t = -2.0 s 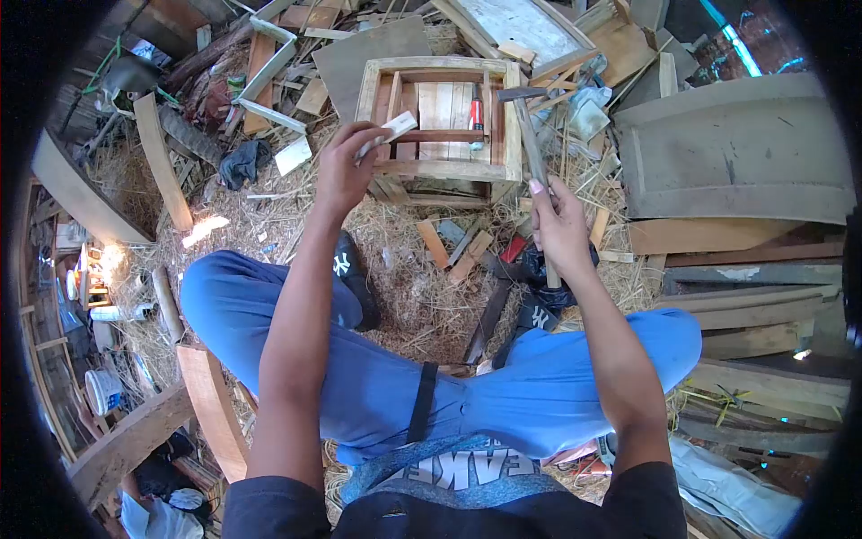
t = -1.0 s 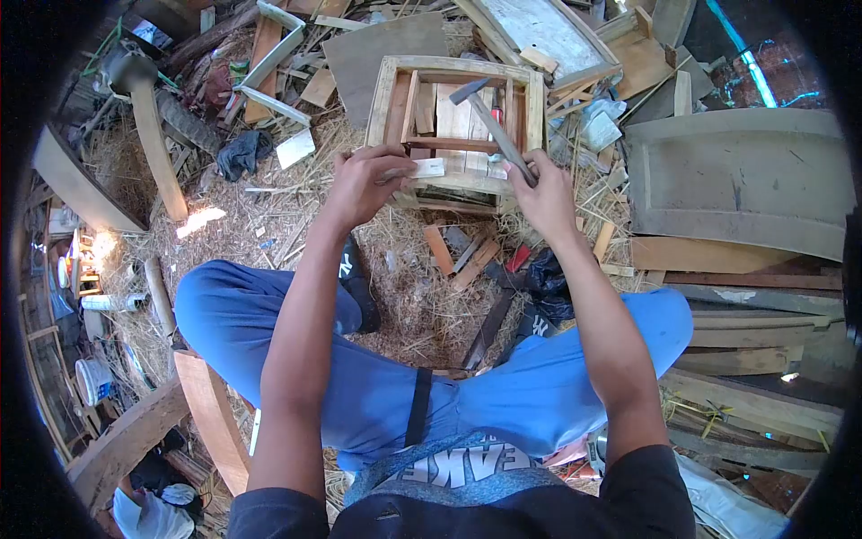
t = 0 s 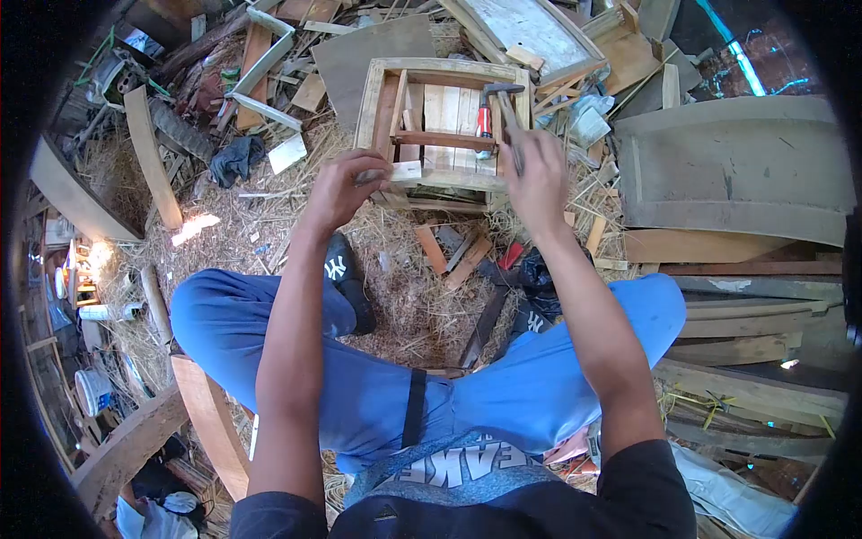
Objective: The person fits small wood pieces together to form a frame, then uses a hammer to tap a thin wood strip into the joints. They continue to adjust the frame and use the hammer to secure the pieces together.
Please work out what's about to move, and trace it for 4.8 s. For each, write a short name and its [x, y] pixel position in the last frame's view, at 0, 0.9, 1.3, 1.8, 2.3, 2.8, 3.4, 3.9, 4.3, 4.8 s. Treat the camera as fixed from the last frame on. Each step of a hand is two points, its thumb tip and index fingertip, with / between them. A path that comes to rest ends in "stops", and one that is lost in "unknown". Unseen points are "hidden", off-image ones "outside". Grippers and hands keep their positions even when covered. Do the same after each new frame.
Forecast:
small pale wood strip: [395, 171] [390, 170] [389, 171] [388, 174] [387, 173] [386, 173] [388, 171] [386, 171] [391, 170] [425, 178]
left hand: [384, 183]/[387, 164] [379, 180]/[381, 161] [379, 181]/[381, 162] [380, 184]/[380, 163] [378, 182]/[379, 161] [379, 183]/[379, 161] [381, 181]/[381, 160] [376, 181]/[379, 159] [383, 179]/[383, 161] [418, 185]/[435, 162]
right hand: [507, 146]/[515, 135] [436, 150]/[437, 150] [433, 147]/[437, 148] [434, 146]/[436, 146] [440, 154]/[442, 155] [445, 155]/[446, 157] [440, 153]/[442, 154] [436, 152]/[438, 150] [441, 152]/[440, 147] [475, 164]/[471, 150]

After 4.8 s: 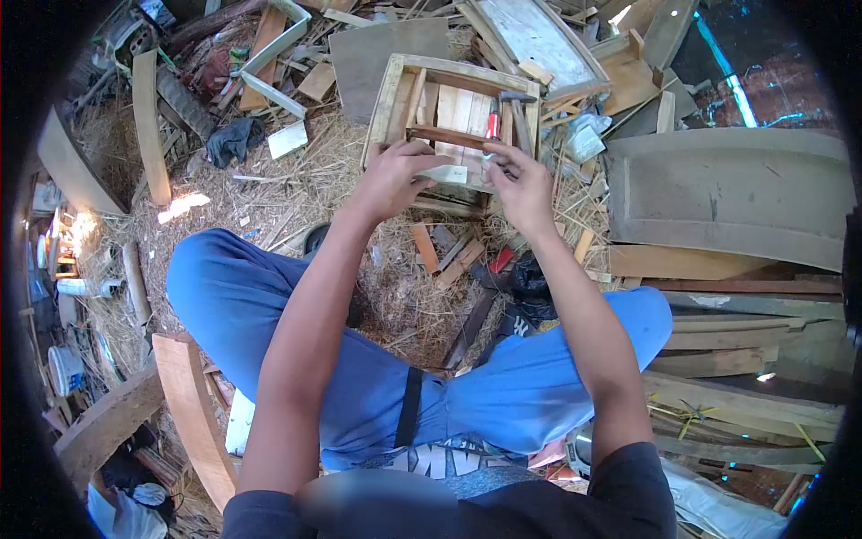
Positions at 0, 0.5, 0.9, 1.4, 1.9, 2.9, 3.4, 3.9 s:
small pale wood strip: [436, 172] [455, 176] [453, 176] stops
left hand: [429, 179]/[448, 158] [449, 185]/[461, 169] stops
right hand: [487, 164]/[484, 151] [486, 168]/[486, 161] [487, 167]/[487, 159] [481, 173]/[481, 162] [478, 176]/[481, 170] [482, 173]/[484, 167] [479, 177]/[483, 172] [479, 183]/[481, 175]

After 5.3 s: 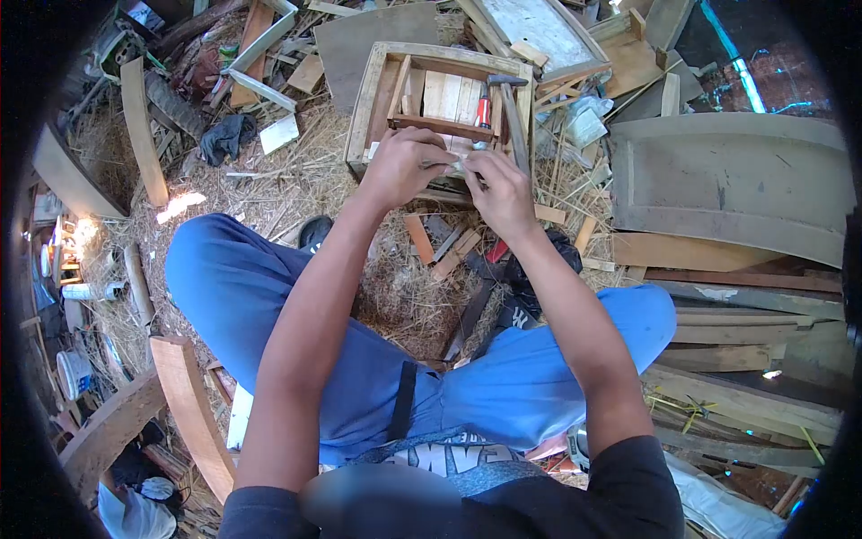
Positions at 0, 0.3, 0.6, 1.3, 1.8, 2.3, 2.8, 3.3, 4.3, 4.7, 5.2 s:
hammer with wooden handle: [516, 125] [516, 125] [516, 125] [516, 125] [516, 125] [517, 129] [545, 139] [515, 199] stops
right hand: [469, 166]/[471, 161] [473, 166]/[470, 157] [477, 172]/[472, 159] [476, 170]/[468, 158] [476, 168]/[470, 155] [512, 150]/[532, 142] [538, 169]/[549, 167] [535, 249]/[537, 205] [533, 247]/[537, 204] [530, 248]/[531, 206] [533, 246]/[537, 204]

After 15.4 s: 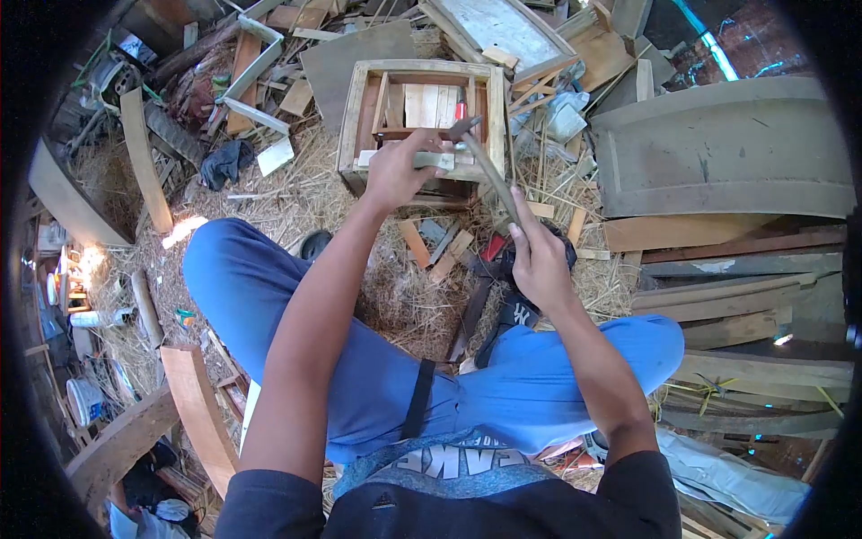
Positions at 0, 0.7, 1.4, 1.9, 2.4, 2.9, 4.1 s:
hammer with wooden handle: [496, 181] [496, 181] [491, 189] [507, 175] [509, 169] [509, 170] [491, 187]
left hand: [439, 167]/[434, 136] [438, 169]/[433, 138] [440, 166]/[436, 138] [438, 168]/[444, 149] [426, 145]/[428, 145] [426, 143]/[435, 145] [448, 166]/[438, 144]
right hand: [514, 230]/[512, 188] [514, 227]/[515, 185] [514, 234]/[508, 194] [523, 214]/[523, 174] [525, 208]/[526, 169] [525, 208]/[526, 170] [514, 227]/[509, 188]

